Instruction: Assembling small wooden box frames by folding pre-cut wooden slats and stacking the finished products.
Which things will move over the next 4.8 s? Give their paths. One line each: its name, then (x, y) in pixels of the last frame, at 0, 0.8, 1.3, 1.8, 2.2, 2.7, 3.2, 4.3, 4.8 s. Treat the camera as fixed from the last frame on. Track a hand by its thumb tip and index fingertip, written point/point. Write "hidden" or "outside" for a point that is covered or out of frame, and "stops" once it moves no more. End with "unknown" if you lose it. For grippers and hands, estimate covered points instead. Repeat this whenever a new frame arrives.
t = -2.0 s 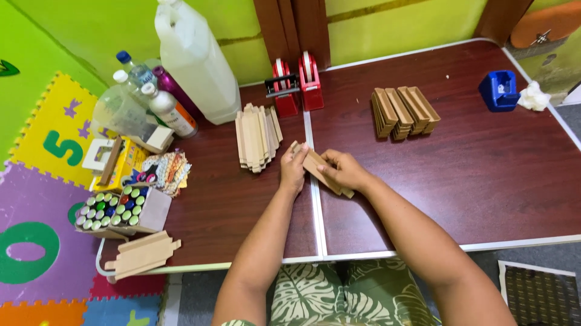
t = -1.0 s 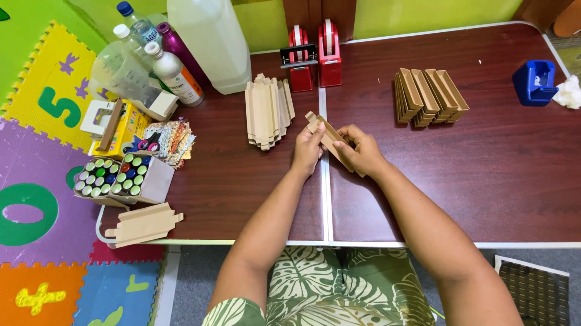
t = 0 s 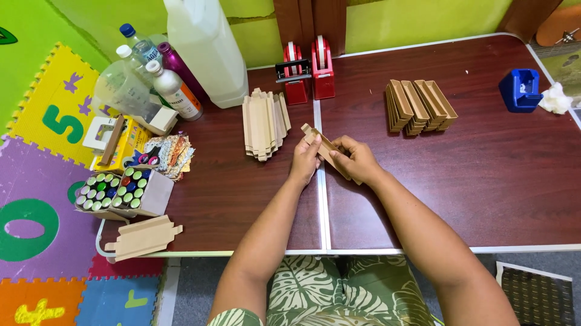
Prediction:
brown cardboard tray blank: (330, 154) (331, 153) (328, 152) (324, 149) (322, 147) (322, 147) (323, 142) (321, 140) (319, 140)
left hand: (319, 136)/(321, 140) (330, 145)/(326, 146) (322, 137)/(321, 144) (324, 144)/(325, 143) (322, 144)/(324, 142) (322, 144)/(323, 144) (321, 141)/(324, 136) stops
right hand: (332, 154)/(328, 147) (332, 152)/(328, 145) (332, 150)/(327, 139) (334, 153)/(325, 143) (330, 157)/(325, 144) (328, 167)/(322, 143) (330, 157)/(324, 139) stops

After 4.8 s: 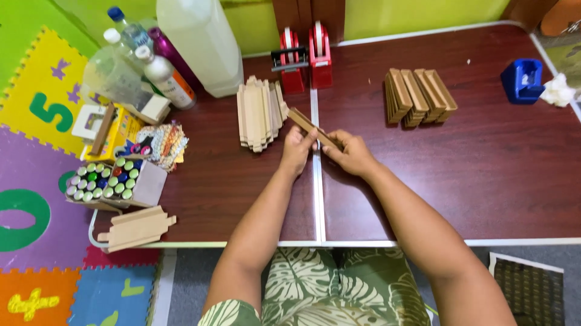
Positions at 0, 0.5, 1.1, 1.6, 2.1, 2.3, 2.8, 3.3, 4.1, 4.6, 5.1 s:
brown cardboard tray blank: (315, 130) (307, 124) (298, 124) (302, 123) (302, 123) (303, 122) (302, 122) (301, 121) (306, 123) stops
left hand: (317, 128)/(311, 126) (312, 125)/(312, 122) (303, 121)/(305, 121) (311, 124)/(312, 122) (313, 125)/(315, 123) (313, 125)/(314, 123) (311, 123)/(312, 125) (309, 123)/(312, 124) (313, 127)/(317, 128) stops
right hand: (326, 149)/(326, 139) (326, 148)/(327, 141) (323, 148)/(325, 140) (327, 147)/(327, 140) (330, 144)/(329, 141) (330, 143)/(333, 137) (324, 151)/(328, 142) (323, 150)/(322, 140) (327, 143)/(336, 129) (322, 146)/(324, 140) (324, 146)/(324, 141)

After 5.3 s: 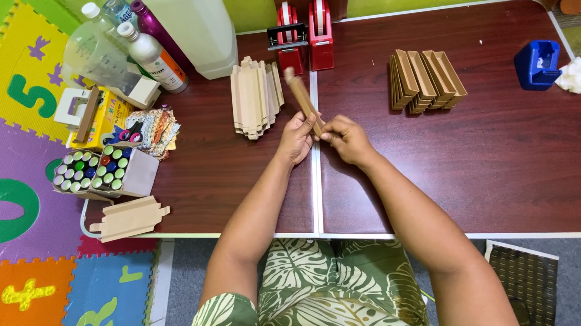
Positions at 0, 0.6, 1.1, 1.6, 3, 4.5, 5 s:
brown cardboard tray blank: (306, 105) (308, 118) (302, 121) (300, 122) (321, 129) (323, 135) (322, 140)
left hand: (313, 113)/(318, 113) (300, 107)/(312, 111) (292, 108)/(305, 112) (290, 109)/(303, 111) (316, 117)/(326, 123) (322, 118)/(333, 128) (325, 120)/(335, 129)
right hand: (322, 135)/(320, 133) (315, 154)/(319, 150) (311, 155)/(312, 150) (311, 155)/(311, 147) (335, 120)/(337, 103) (331, 124)/(338, 107) (338, 119)/(343, 113)

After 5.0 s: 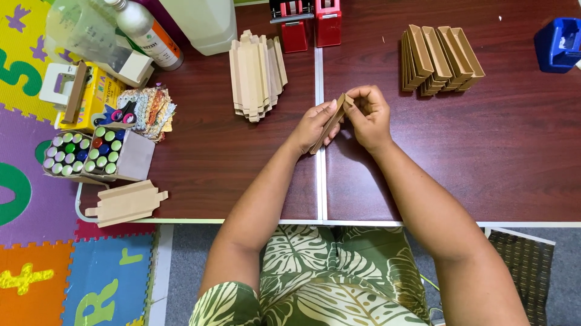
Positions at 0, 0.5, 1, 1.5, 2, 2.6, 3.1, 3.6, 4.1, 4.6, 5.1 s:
brown cardboard tray blank: (330, 123) (328, 122) (327, 123) (329, 122) (327, 123) (328, 125) (331, 125) (329, 123) (323, 126) (341, 100) (325, 91)
left hand: (334, 102)/(345, 111) (332, 102)/(340, 113) (331, 99)/(339, 116) (331, 99)/(339, 118) (331, 99)/(339, 117) (334, 100)/(342, 116) (336, 104)/(347, 112) (332, 100)/(342, 113) (330, 101)/(337, 122) (316, 92)/(336, 99) (319, 99)/(329, 82)
right hand: (349, 101)/(354, 94) (349, 100)/(352, 97) (345, 102)/(344, 96) (350, 97)/(351, 95) (344, 102)/(347, 99) (345, 103)/(350, 101) (353, 100)/(354, 99) (344, 106)/(347, 89) (345, 102)/(339, 91) (373, 79)/(365, 73) (362, 89)/(358, 83)

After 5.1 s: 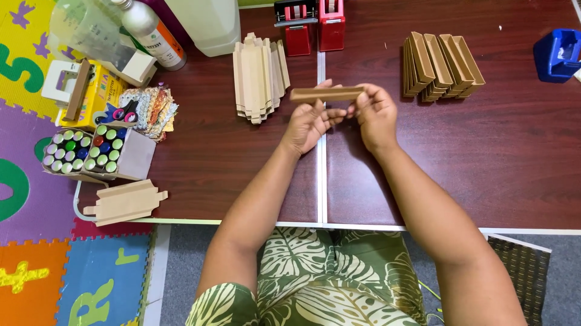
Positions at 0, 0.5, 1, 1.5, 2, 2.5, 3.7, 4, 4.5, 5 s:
brown cardboard tray blank: (327, 94) (319, 92) (321, 91) (324, 91) (320, 90) (336, 102) (332, 101) (328, 98) (318, 92) (317, 93)
left hand: (321, 102)/(331, 85) (318, 97)/(333, 89) (318, 97)/(332, 95) (321, 100)/(330, 100) (319, 99)/(331, 97) (328, 111)/(334, 114) (331, 106)/(339, 107) (326, 102)/(339, 102) (319, 97)/(330, 91) (318, 96)/(325, 92)
right hand: (363, 93)/(360, 87) (323, 127)/(330, 109) (320, 130)/(328, 122) (319, 131)/(327, 124) (317, 129)/(326, 125) (330, 116)/(343, 97) (355, 101)/(343, 100) (348, 107)/(340, 99) (322, 123)/(331, 99) (330, 114)/(329, 103)

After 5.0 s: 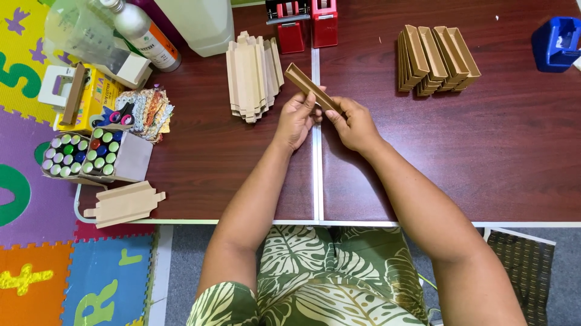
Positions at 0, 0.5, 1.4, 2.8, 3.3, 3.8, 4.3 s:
brown cardboard tray blank: (313, 90) (309, 101) (314, 103) (325, 94) (330, 90) stops
left hand: (314, 93)/(321, 89) (280, 83)/(284, 72) (282, 87)/(287, 80) (297, 91)/(296, 83) (300, 90)/(301, 84) (296, 89)/(299, 82) (302, 91)/(304, 84)
right hand: (326, 111)/(325, 100) (324, 118)/(322, 110) (325, 111)/(324, 100) (349, 96)/(349, 82) (363, 86)/(366, 79) (360, 88)/(362, 82) (359, 89)/(359, 81)

